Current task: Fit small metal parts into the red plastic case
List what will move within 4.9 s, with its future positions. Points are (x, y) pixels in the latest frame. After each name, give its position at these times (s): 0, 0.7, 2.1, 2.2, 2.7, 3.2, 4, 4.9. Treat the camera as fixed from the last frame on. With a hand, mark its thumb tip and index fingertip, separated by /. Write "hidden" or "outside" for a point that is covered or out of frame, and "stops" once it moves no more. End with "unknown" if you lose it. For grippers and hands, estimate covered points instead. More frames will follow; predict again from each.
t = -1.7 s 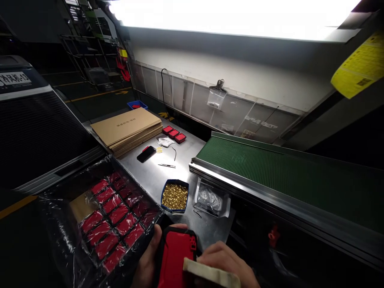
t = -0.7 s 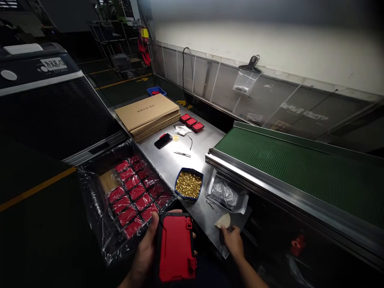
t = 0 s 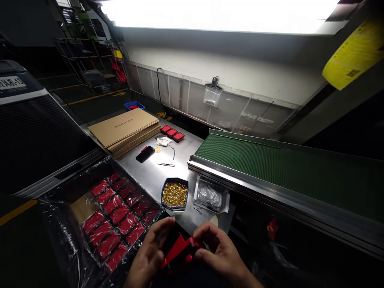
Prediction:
red and black plastic case: (179, 250) (186, 248) (179, 258) (175, 256) (164, 265) (154, 277) (155, 287) outside
small metal clippers: (197, 210) (197, 210) (197, 210) (197, 210) (197, 210) (195, 216) (186, 235) (149, 271)
left hand: (157, 248)/(168, 220) (181, 284)/(185, 216) (158, 226)/(175, 224) (150, 227)/(180, 216) (156, 230)/(168, 230) (143, 246)/(158, 240) (132, 248)/(162, 242) (136, 250)/(161, 243)
right hand: (195, 255)/(196, 241) (196, 281)/(193, 230) (191, 287)/(185, 248) (194, 253)/(184, 276) (192, 220)/(193, 218) (196, 218)/(197, 219) (186, 236)/(187, 235) (163, 274)/(159, 265)

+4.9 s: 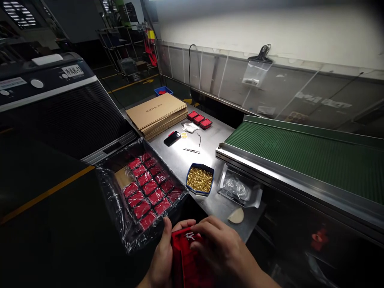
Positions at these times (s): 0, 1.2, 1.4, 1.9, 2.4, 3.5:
red and black plastic case: (189, 258) (192, 257) (192, 254) (190, 247) (190, 248) (206, 242)
small metal clippers: hidden (196, 221) (199, 218) (199, 226) (188, 234) (233, 204)
left hand: (168, 217)/(189, 217) (177, 216)/(198, 221) (173, 214)/(198, 217) (168, 213)/(193, 212) (167, 215)/(192, 212) (204, 246)/(199, 218)
right hand: (195, 243)/(191, 236) (195, 242)/(191, 242) (199, 241)/(195, 240) (196, 243)/(192, 237) (191, 243)/(189, 253) (232, 210)/(218, 220)

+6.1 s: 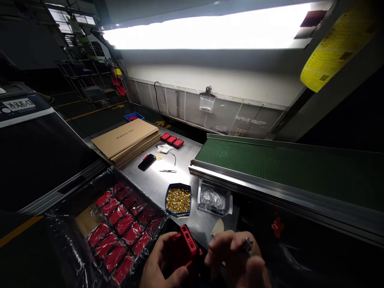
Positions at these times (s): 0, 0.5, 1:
red and black plastic case: (184, 251) (182, 260) (180, 268)
small metal clippers: (206, 235) (206, 237) (200, 240)

